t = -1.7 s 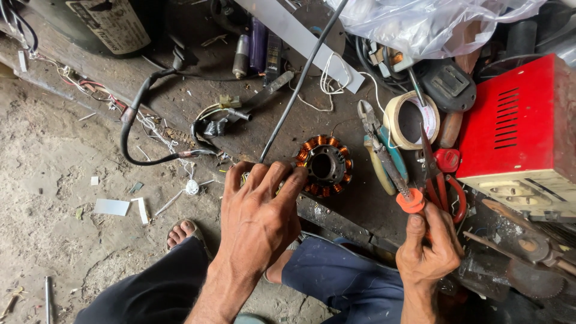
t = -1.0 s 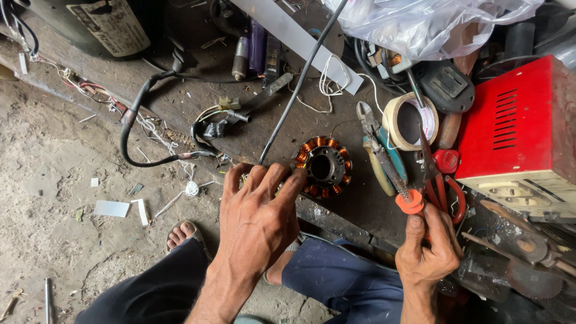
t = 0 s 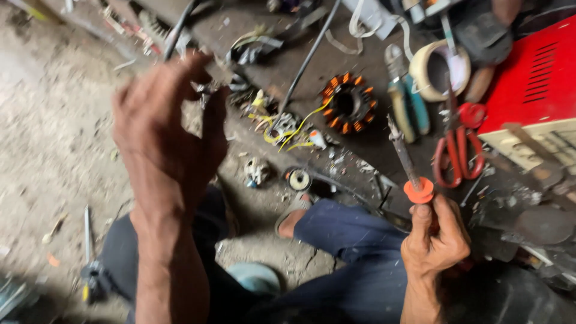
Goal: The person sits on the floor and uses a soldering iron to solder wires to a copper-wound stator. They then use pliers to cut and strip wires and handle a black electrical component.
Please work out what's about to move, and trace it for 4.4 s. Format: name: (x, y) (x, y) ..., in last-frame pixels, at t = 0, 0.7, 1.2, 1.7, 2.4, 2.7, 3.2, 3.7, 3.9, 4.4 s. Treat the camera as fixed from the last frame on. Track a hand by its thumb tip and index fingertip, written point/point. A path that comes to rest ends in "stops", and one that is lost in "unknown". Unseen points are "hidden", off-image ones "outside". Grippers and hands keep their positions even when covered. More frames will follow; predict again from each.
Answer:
orange-handled soldering iron: (417, 186) (212, 165) (192, 144) stops
red-handled scissors: (456, 140) (456, 140) (456, 140) (448, 134) (429, 196) (407, 199) (409, 196) (410, 199) (407, 193) (391, 197)
tangled white wire: (369, 22) (369, 22) (369, 22) (369, 22) (415, 68) (416, 73) (419, 70) (429, 77) (425, 80) (421, 81)
left hand: (220, 79)/(220, 63) (45, 100)/(44, 72) (93, 107)/(86, 87) (399, 116)/(401, 109) (439, 149)/(445, 146) (426, 162)/(430, 159) (427, 167)/(430, 163) (439, 173)/(434, 178) (431, 169)/(424, 176) (429, 159)/(424, 171)
right hand: (424, 204)/(422, 193) (210, 179)/(211, 167) (197, 171)/(193, 164) (451, 163)/(468, 145) (421, 204)/(441, 209) (415, 206)/(433, 200) (416, 208)/(433, 201) (413, 206)/(436, 206) (412, 202)/(435, 199) (386, 197)/(396, 211)

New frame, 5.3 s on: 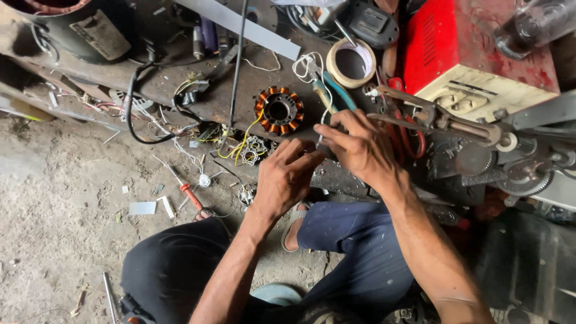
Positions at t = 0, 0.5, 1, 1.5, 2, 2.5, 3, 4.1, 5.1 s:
orange-handled soldering iron: (184, 187) (184, 187) (184, 187) (184, 190) (241, 220) (324, 237) (312, 234) (324, 226) (339, 231)
small blue solder spool: hidden hidden hidden hidden hidden hidden hidden (177, 224) (296, 259)
left hand: (315, 155)/(325, 158) (219, 176)/(214, 156) (50, 223)/(33, 212) (71, 232)/(47, 232) (74, 205)/(55, 201) (148, 67)/(147, 61) (173, 254)/(160, 248) (177, 225)/(179, 219) (302, 246)/(310, 249)
right hand: (328, 137)/(322, 130) (326, 133)/(318, 124) (222, 220)/(219, 217) (191, 205)/(194, 201) (249, 232)/(248, 231) (318, 254)/(324, 249) (305, 247)/(314, 243) (313, 238)/(323, 241) (313, 247)/(313, 243)

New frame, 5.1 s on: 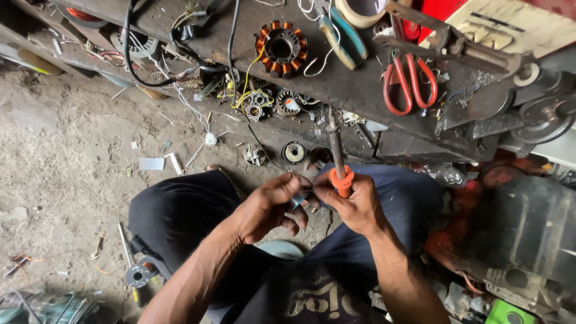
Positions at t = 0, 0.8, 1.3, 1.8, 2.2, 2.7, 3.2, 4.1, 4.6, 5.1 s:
orange-handled soldering iron: (340, 174) (382, 124) (367, 128) stops
small blue solder spool: (296, 198) (251, 81) (242, 84) (243, 83) (244, 83) (244, 82) (246, 83) (248, 83) (251, 84) (255, 84)
left hand: (302, 183)/(311, 191) (264, 64)/(274, 75) (263, 59)/(261, 61) (261, 56)/(261, 59) (262, 55)/(261, 56) (262, 54)/(262, 56) (264, 54)/(265, 59) (265, 56)/(267, 60) (268, 57)/(270, 61) (273, 58)/(273, 61)
right hand: (314, 189)/(314, 186) (380, 143)/(385, 137) (376, 140)/(370, 141) (373, 138)/(367, 142) (372, 137)/(365, 143) (373, 137)/(367, 140) (372, 137)/(366, 137) stops

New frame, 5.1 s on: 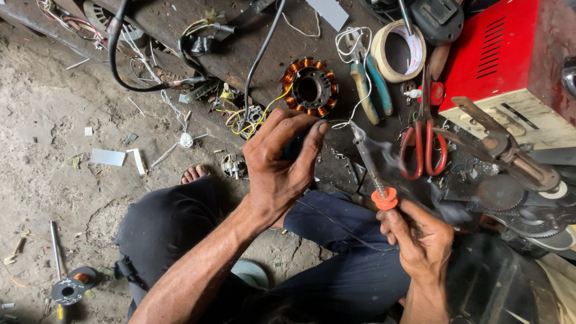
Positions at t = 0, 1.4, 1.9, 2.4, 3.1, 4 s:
orange-handled soldering iron: (383, 195) (383, 196) (384, 196) (394, 196) (379, 192) (357, 180)
small blue solder spool: (293, 148) (304, 149) (308, 150) (277, 138) hidden (259, 133)
left hand: (324, 126)/(321, 127) (334, 128)/(332, 127) (338, 128)/(336, 127) (304, 121)/(303, 124) (289, 128)/(299, 113) (281, 124)/(277, 120)
right hand: (391, 211)/(384, 201) (392, 212)/(383, 204) (392, 211)/(382, 206) (400, 212)/(396, 202) (389, 210)/(385, 198) (366, 204)/(366, 188)

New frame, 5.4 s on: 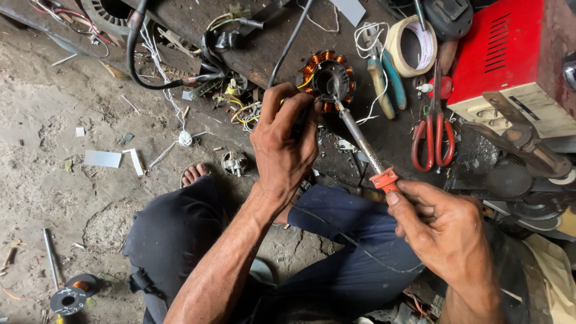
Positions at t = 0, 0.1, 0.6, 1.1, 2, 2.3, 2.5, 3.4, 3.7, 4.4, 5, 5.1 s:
orange-handled soldering iron: (383, 176) (382, 175) (382, 175) (383, 176) (384, 175) (384, 175) (386, 175) (413, 191) (431, 203) (425, 194) (399, 166) (395, 166)
small blue solder spool: (297, 126) (295, 125) (299, 126) (301, 126) (301, 113) (301, 108) (288, 101) outside outside hidden hidden hidden
left hand: (315, 104)/(313, 100) (314, 102)/(311, 98) (317, 103)/(315, 99) (319, 104)/(317, 100) (325, 104)/(323, 99) (325, 102)/(325, 99) (302, 84)/(297, 78) outside (316, 84)/(334, 70) (331, 120)/(327, 111) (332, 104)/(332, 102) (330, 104)/(331, 101)
right hand: (391, 197)/(389, 188) (391, 197)/(389, 188) (391, 196)/(389, 187) (393, 197)/(390, 186) (392, 197)/(390, 187) (393, 197)/(391, 186) (395, 196)/(394, 187) (424, 212)/(421, 202) (439, 223)/(435, 214) (432, 215)/(432, 205) (412, 187)/(415, 174) (409, 186)/(412, 173)

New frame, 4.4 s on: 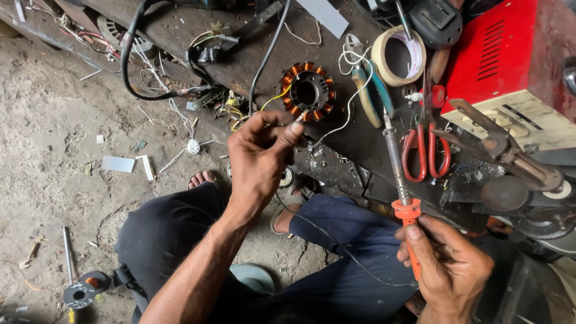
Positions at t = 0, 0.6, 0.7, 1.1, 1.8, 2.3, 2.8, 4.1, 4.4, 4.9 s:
orange-handled soldering iron: (406, 205) (380, 176) (376, 176) (376, 175) (373, 176) (371, 176) (372, 174) stops
left hand: (302, 129)/(300, 120) (306, 114)/(306, 111) (304, 114)/(306, 110) (303, 115)/(304, 108) (301, 116)/(306, 113) (304, 114)/(305, 110) (303, 115)/(297, 122) (301, 113)/(290, 108) (302, 111)/(286, 107) (304, 111)/(285, 107)
right hand: (412, 227)/(413, 217) (391, 197)/(396, 184) (388, 196)/(393, 183) (389, 195)/(394, 184) (385, 195)/(389, 183) (385, 194)/(384, 183) (385, 194)/(386, 182) (385, 191)/(384, 181) stops

